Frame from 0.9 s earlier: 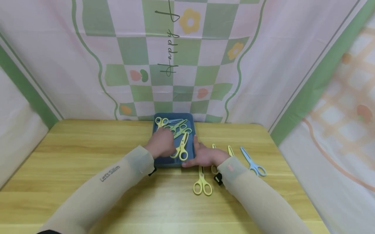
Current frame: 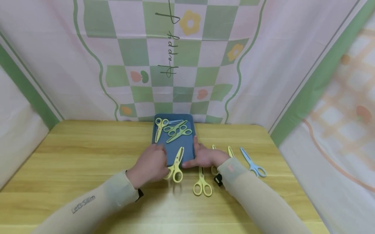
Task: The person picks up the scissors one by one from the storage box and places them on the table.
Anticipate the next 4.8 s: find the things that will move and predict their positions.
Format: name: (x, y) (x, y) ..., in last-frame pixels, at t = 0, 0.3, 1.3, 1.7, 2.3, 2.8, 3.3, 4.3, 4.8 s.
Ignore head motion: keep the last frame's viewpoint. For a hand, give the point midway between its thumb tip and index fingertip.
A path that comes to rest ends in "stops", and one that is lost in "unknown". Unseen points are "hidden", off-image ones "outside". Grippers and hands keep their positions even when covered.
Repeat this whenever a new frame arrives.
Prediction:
yellow scissors: (176, 166) (174, 173) (176, 193) (177, 191) (185, 192) stops
left hand: (170, 170) (166, 178) (170, 196) (173, 196) (180, 198) (183, 199) (186, 195) (189, 144) (188, 145)

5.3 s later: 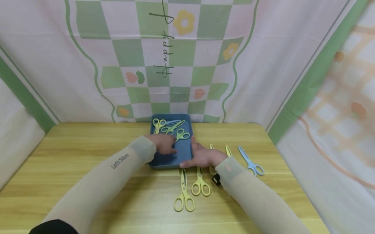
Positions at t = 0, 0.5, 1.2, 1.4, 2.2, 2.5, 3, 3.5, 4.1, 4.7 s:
green scissors: (179, 136) (181, 140) (181, 143) (180, 146) (178, 149) (178, 149) (181, 150) (175, 152) (173, 152) (169, 150)
left hand: (185, 146) (186, 148) (186, 151) (186, 152) (184, 151) (182, 145) (185, 151) (180, 148) (178, 151) (170, 146)

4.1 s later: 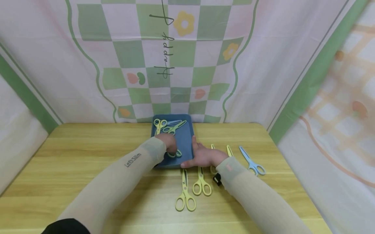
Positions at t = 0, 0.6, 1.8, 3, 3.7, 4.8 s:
green scissors: (174, 152) (170, 151) (166, 151) (162, 166) (161, 181) (160, 195)
left hand: (179, 151) (171, 147) (165, 155) (161, 173) (160, 188) (157, 200)

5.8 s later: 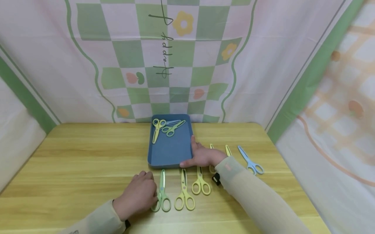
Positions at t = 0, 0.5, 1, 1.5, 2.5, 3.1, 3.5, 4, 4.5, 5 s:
yellow scissors: (157, 129) (157, 129) (157, 129) (157, 129) (162, 129) (177, 145) (174, 150) stops
left hand: (161, 199) (166, 186) (171, 157) (172, 138) (175, 140) (183, 152) (182, 156) (173, 151) stops

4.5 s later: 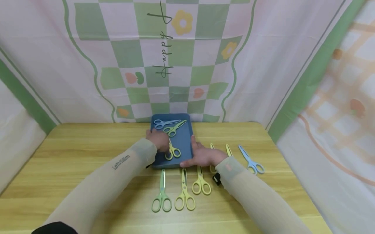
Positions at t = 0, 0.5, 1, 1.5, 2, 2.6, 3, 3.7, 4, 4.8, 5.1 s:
yellow scissors: (172, 149) (172, 150) (169, 152) (169, 151) (169, 150) (167, 149) (165, 148) (154, 156) (144, 161) (139, 175) (142, 179)
left hand: (175, 151) (175, 150) (171, 148) (171, 147) (171, 147) (168, 150) (166, 154) (151, 165) (142, 170) (138, 182) (140, 184)

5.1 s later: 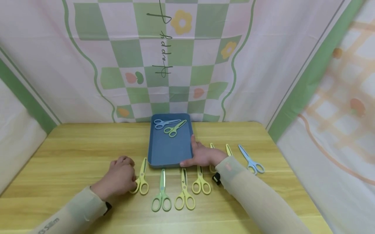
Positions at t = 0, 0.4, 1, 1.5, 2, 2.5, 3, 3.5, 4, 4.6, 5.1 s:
left hand: (139, 184) (142, 188) (143, 189) (142, 190) (143, 190) (143, 187) (156, 156) (178, 136) (185, 128) (185, 138) (186, 141)

